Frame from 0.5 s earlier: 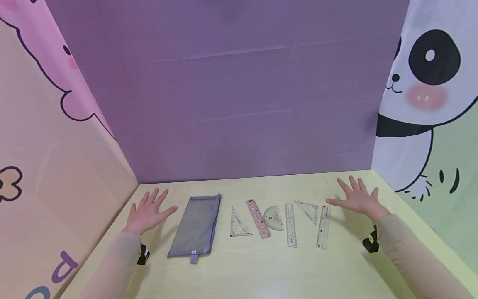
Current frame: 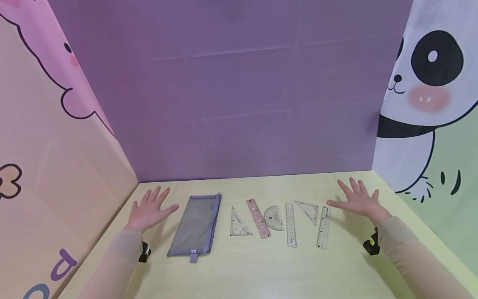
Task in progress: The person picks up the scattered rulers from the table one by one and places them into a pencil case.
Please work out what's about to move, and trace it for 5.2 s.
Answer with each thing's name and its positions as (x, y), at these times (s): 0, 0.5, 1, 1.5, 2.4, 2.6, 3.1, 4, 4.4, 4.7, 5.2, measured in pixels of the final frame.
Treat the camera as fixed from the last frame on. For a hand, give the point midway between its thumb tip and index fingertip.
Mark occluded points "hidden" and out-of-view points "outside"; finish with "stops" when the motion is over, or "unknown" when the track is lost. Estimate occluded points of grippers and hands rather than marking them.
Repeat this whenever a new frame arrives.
left hand: (170, 196) (181, 202) (199, 206) (208, 213) (204, 219) stops
right hand: (324, 191) (298, 198) (274, 204) (259, 205) (236, 213) (234, 216) (229, 218) (226, 220) (226, 220) (225, 219) (225, 212)

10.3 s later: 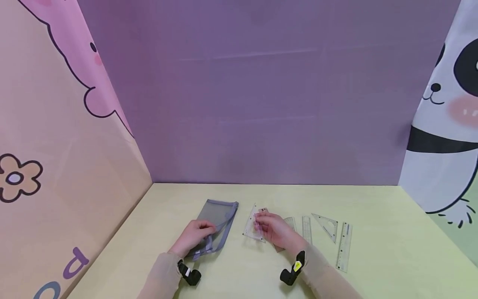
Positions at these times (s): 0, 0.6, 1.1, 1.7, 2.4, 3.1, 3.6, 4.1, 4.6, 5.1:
clear triangle ruler: (253, 228) (253, 228) (251, 228) (244, 230) (233, 224) (224, 222) hidden hidden hidden hidden
right hand: (249, 216) (249, 215) (248, 216) (240, 218) (231, 214) (220, 215) (215, 218) (218, 216) (242, 201) (256, 202)

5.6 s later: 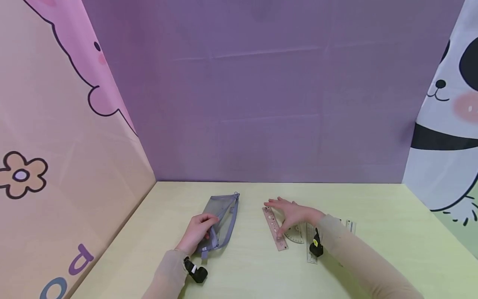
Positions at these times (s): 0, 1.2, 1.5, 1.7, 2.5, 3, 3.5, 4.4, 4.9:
pink straight ruler: (275, 228) (275, 228) (275, 227) (274, 227) (272, 224) (272, 220) (275, 213) (278, 211) (279, 211)
right hand: (263, 217) (260, 217) (260, 212) (259, 211) (262, 206) (263, 208) (266, 203) (271, 201) (273, 201)

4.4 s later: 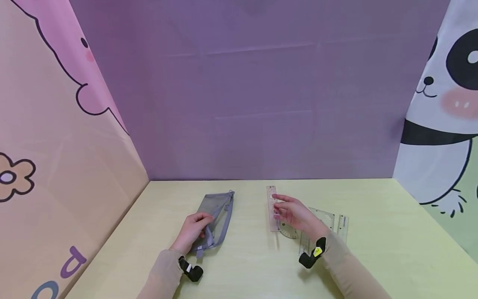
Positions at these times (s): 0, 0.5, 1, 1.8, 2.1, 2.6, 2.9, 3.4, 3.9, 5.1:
pink straight ruler: (273, 208) (274, 208) (273, 210) (260, 213) (254, 213) (247, 215) (243, 215) (236, 217) (230, 218) (215, 216)
right hand: (266, 199) (267, 198) (267, 199) (253, 203) (247, 204) (239, 206) (235, 206) (230, 208) (224, 208) (209, 213)

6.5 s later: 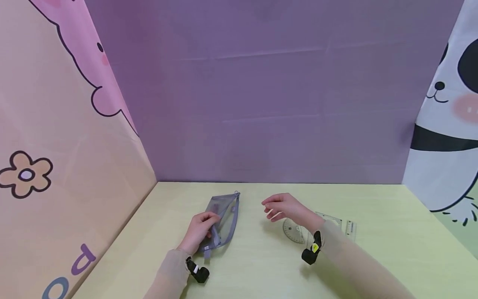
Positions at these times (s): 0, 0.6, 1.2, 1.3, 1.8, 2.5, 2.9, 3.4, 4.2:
right hand: (257, 204) (284, 212) (286, 217) (286, 219) (285, 224) (285, 225) (285, 223) (285, 217) (287, 208)

